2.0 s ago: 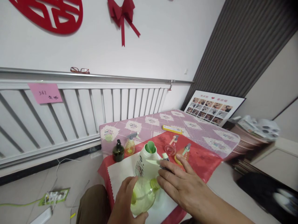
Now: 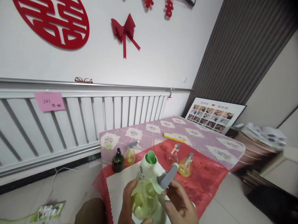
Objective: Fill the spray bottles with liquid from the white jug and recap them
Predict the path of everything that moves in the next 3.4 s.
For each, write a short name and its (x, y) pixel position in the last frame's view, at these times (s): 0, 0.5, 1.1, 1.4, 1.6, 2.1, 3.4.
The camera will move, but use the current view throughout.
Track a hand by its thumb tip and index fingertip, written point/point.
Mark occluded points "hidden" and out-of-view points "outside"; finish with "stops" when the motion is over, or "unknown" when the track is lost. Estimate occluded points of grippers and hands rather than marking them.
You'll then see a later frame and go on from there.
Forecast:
round yellow-green spray bottle: (144, 199) (141, 198) (141, 197) (141, 200) (141, 202) (143, 207) (146, 214)
grey and green spray head: (166, 178) (169, 179) (167, 184) (166, 185) (167, 187) (166, 191) (162, 182)
left hand: (145, 217)/(133, 183) (135, 207)/(132, 185) (134, 209)/(131, 182) (133, 214)/(133, 184) (134, 219)/(134, 185) outside/(136, 187) outside/(138, 193)
right hand: (166, 197)/(165, 182) (162, 186)/(161, 177) (160, 193)/(157, 178) (160, 196)/(156, 179) (161, 198)/(157, 182) (161, 202)/(156, 189) (160, 194)/(152, 185)

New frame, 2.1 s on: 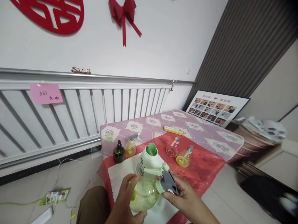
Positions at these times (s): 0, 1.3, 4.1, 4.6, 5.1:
round yellow-green spray bottle: (144, 194) (147, 200) (156, 193) (175, 175) (190, 161)
grey and green spray head: (167, 180) (163, 172) (177, 168) (203, 164) (233, 159)
left hand: (134, 209)/(137, 176) (151, 220)/(139, 182) unknown
right hand: (162, 190)/(157, 178) (161, 184)/(153, 175) (171, 179)/(164, 172) unknown

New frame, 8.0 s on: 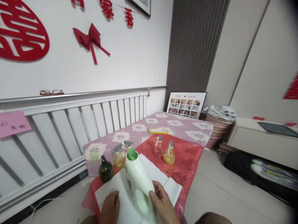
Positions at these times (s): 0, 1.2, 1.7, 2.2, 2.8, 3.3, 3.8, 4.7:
ribbed yellow spray bottle: (169, 157) (169, 157) (171, 158) (183, 171) (142, 218) (142, 216) (144, 214) hidden
grey and green spray head: (170, 146) (170, 146) (172, 147) (185, 153) (141, 191) (140, 190) (148, 189) (150, 188)
white jug with green spout: (139, 185) (150, 166) stops
right hand: (152, 188)/(151, 183) (180, 163)/(178, 163) (169, 147)/(170, 144) (183, 158)/(182, 154) (140, 197)/(142, 194) (140, 198)/(140, 194) (142, 195)/(145, 182) (145, 195)/(142, 189)

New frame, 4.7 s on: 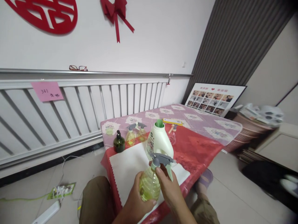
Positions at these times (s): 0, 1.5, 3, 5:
ribbed yellow spray bottle: hidden (137, 172) (132, 163) (136, 163)
white jug with green spout: (159, 142) (159, 142) (160, 149) hidden

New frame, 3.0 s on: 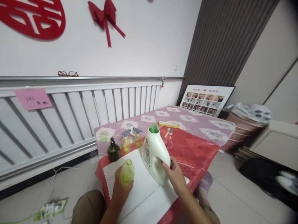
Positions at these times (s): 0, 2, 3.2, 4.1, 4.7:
white jug with green spout: (156, 156) hidden (161, 177) (162, 178) (161, 175)
left hand: (130, 180)/(121, 167) (133, 182)/(125, 165) stops

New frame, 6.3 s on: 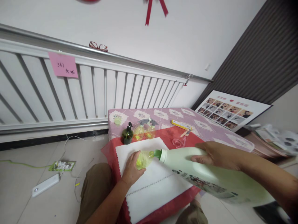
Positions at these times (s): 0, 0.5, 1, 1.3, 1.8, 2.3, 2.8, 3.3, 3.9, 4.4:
white jug with green spout: (209, 174) (209, 174) (208, 173) (208, 173) (208, 173) (208, 173) (208, 173) (208, 174) (210, 174) (203, 174)
right hand: (189, 157)/(199, 161) (189, 156)/(198, 159) (187, 156)/(195, 158) (188, 156)/(196, 159) (188, 156)/(195, 158) (188, 156)/(196, 159) (188, 156)/(196, 158) (188, 156)/(200, 158) (190, 157)/(199, 158) (194, 160)/(192, 159)

